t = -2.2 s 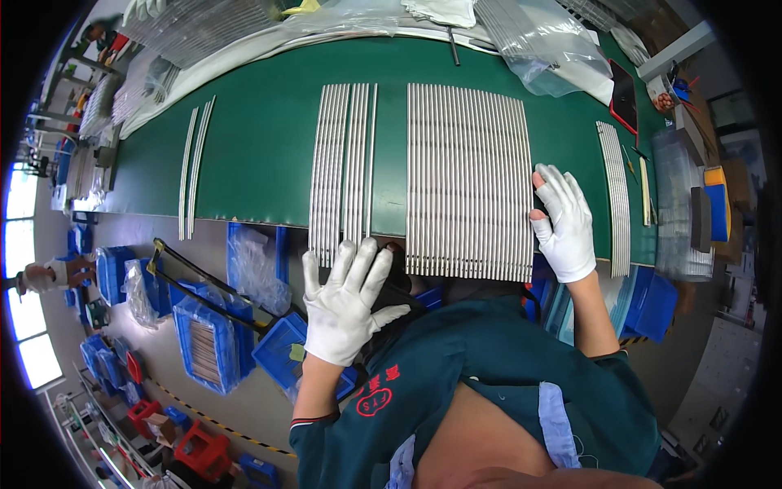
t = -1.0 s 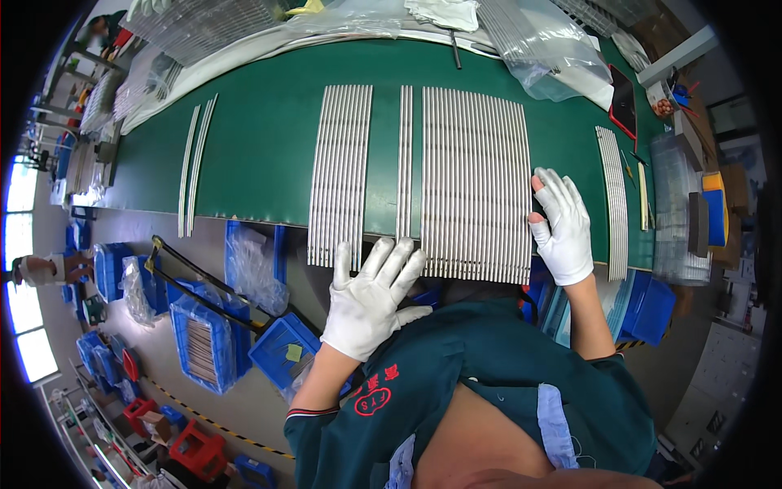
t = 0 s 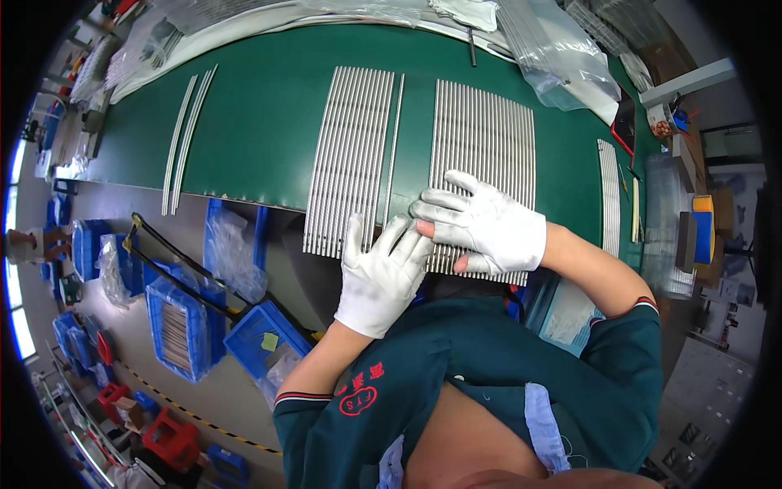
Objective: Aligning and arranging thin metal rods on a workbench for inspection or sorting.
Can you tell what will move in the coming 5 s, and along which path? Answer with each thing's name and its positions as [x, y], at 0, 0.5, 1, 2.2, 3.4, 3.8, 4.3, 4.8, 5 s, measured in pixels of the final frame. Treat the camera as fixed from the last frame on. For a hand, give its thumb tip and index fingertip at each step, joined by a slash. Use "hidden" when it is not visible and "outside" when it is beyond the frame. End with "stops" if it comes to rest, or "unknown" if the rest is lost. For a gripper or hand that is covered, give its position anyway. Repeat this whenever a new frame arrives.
batch of thin metal rods: [446, 169] [448, 168] [441, 174] [442, 174] [443, 174] [420, 171] [436, 174] [397, 170] [398, 169]
left hand: [419, 264]/[429, 230] [418, 265]/[430, 230] [414, 260]/[425, 228] [401, 280]/[406, 237] [435, 291]/[454, 248] [399, 289]/[411, 241] [432, 293]/[452, 250] [444, 292]/[468, 252] [434, 290]/[458, 254]
right hand: [452, 261]/[417, 204] [444, 218]/[417, 162] [434, 154]/[414, 104] [532, 211]/[545, 175] unknown

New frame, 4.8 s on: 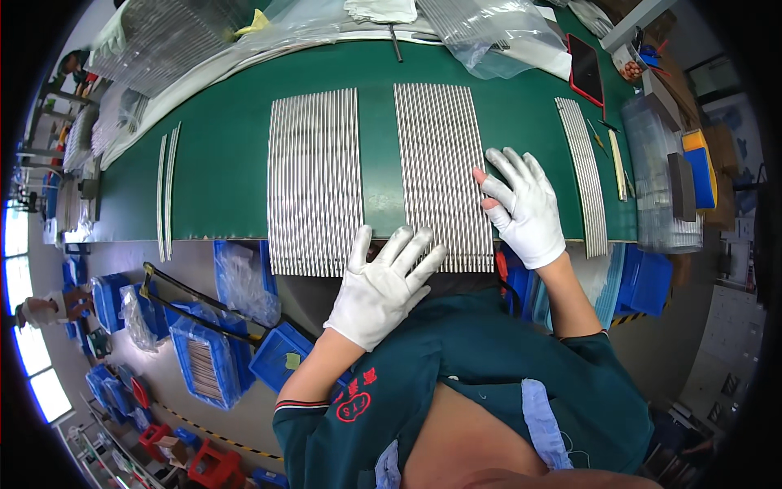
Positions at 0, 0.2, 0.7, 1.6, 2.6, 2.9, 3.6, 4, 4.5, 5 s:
batch of thin metal rods: [352, 181] [353, 181] [352, 180] [363, 178] [371, 177] [366, 177] [361, 178] [360, 178] [364, 182] [348, 175]
left hand: [422, 289]/[436, 246] [412, 289]/[426, 250] [419, 289]/[434, 249] [437, 284]/[459, 245] [418, 288]/[434, 243] [465, 288]/[493, 255] [416, 295]/[428, 259] [416, 297]/[439, 268] [435, 278]/[444, 251] [439, 274]/[450, 257]
right hand: [482, 200]/[480, 168] [481, 202]/[478, 170] [481, 202]/[479, 172] [493, 190]/[494, 165] [490, 190]/[490, 164] [488, 193]/[483, 164] [484, 201]/[482, 167] [452, 266]/[432, 203] [455, 255]/[449, 202] [447, 232]/[438, 186]

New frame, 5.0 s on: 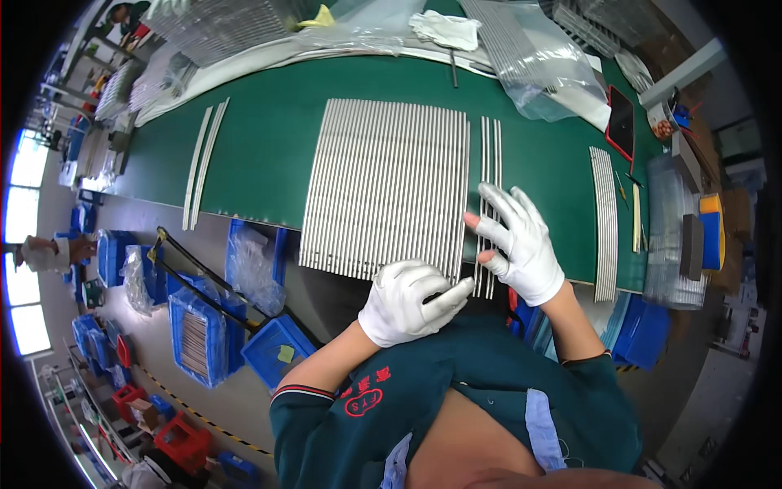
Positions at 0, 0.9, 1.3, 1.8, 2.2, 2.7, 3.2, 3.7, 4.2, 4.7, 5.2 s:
batch of thin metal rods: [389, 186] [376, 195] [410, 189] [412, 191] [402, 189] [397, 190] [394, 189] [398, 190] stops
single thin metal rod: [464, 202] [363, 178] [162, 127] hidden hidden hidden hidden hidden hidden hidden hidden
left hand: [457, 295]/[472, 280] [316, 268]/[329, 265] [155, 168]/[164, 172] [169, 94]/[151, 97] [257, 163]/[233, 121] [436, 309]/[431, 238] [468, 304]/[473, 242] [427, 303]/[425, 239] unknown
right hand: [471, 257]/[470, 212] [405, 226]/[374, 176] [481, 238]/[483, 189] [480, 245]/[484, 190] [463, 232]/[463, 182] [480, 273]/[500, 212] [474, 284]/[486, 214] [463, 320]/[448, 250] [473, 325]/[466, 253] [497, 323]/[495, 243] [489, 281]/[496, 208]

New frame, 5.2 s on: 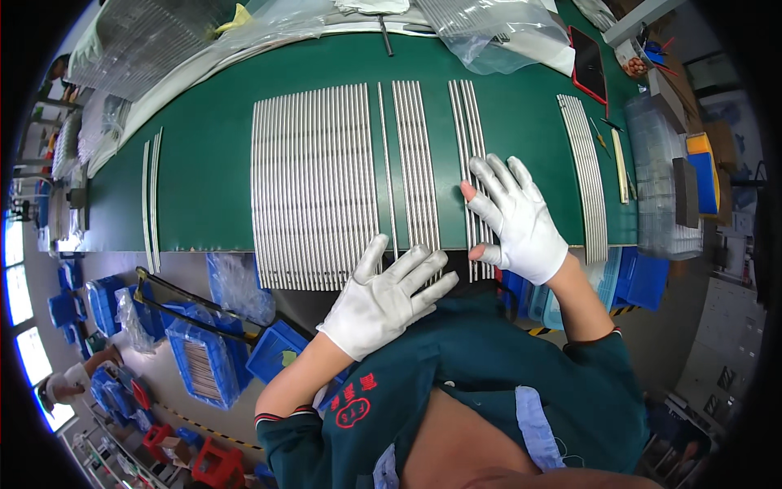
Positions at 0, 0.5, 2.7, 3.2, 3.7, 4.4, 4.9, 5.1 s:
batch of thin metal rods: [352, 183] [354, 182] [345, 186] [361, 182] [357, 181] [382, 178] stops
left hand: [423, 303]/[445, 274] [401, 312]/[418, 276] [368, 298]/[364, 259] [396, 303]/[400, 261] [388, 308]/[392, 268] [356, 291]/[342, 242] [361, 289]/[317, 218] [369, 287]/[330, 217]

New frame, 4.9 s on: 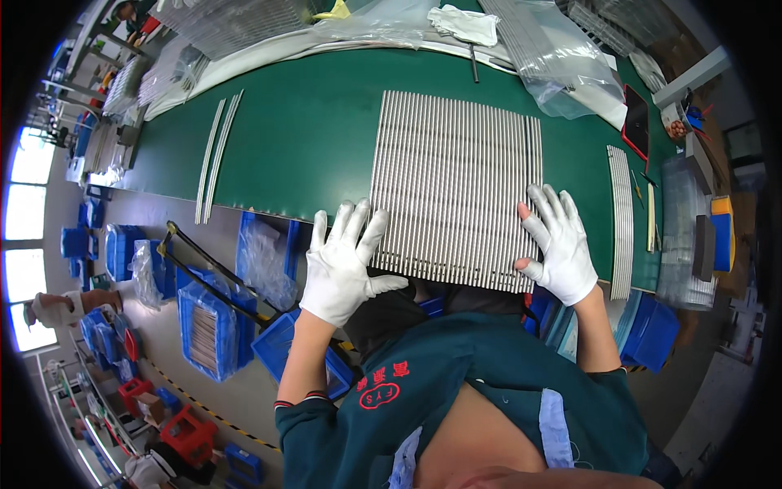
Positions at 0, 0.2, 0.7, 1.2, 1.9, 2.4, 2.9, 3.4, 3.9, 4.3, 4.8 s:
batch of thin metal rods: [457, 186] [453, 188] [461, 187] [487, 185] [484, 189] [486, 192] [485, 194] stops
left hand: [405, 286]/[379, 210] [412, 285]/[391, 212] [438, 290]/[440, 220] [492, 290]/[510, 222] [340, 82]/[360, 96] [382, 250]/[396, 261] [422, 208]/[407, 168] [460, 292]/[456, 212] [470, 296]/[469, 224] [468, 296]/[477, 239] [464, 290]/[475, 230]
right hand: [510, 267]/[521, 202] [506, 269]/[513, 206] [482, 271]/[472, 220] [523, 269]/[523, 211] [517, 271]/[521, 213] [515, 271]/[519, 213] [510, 274]/[514, 214] [508, 311]/[528, 230] [508, 308]/[526, 240] [499, 255]/[521, 186] [740, 199]/[716, 129]

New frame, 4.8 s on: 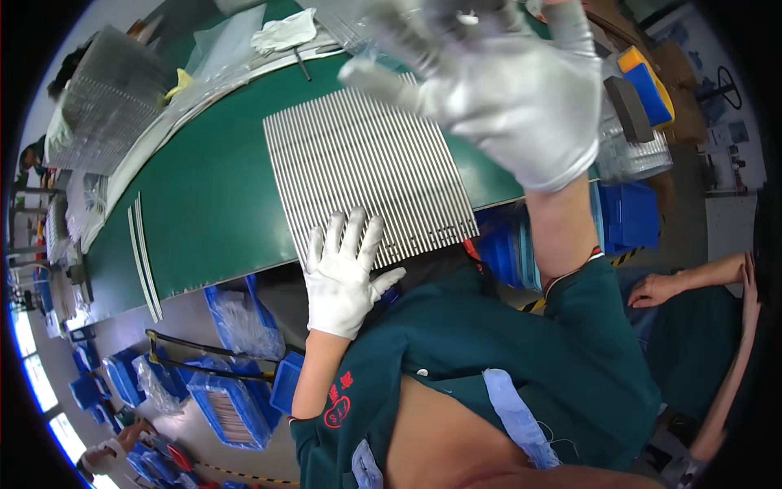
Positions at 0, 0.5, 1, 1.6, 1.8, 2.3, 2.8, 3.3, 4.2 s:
batch of thin metal rods: [369, 181] [357, 122] [364, 145] [366, 177] [367, 177] [355, 181] [340, 187] [345, 186] [339, 186]
left hand: [397, 272]/[375, 214] [381, 264]/[367, 226] [397, 278]/[376, 228] [391, 283]/[366, 228] [398, 287]/[378, 230] [374, 288]/[359, 238] [353, 293]/[328, 246] [356, 288]/[342, 243] [356, 288]/[342, 245]
right hand: [621, 27]/outside [277, 220]/[203, 163] [665, 183]/[475, 232] [421, 273]/[390, 222] [424, 279]/[392, 231] [398, 281]/[362, 230] [428, 252]/[402, 199] [428, 275]/[392, 230] [417, 287]/[382, 228]

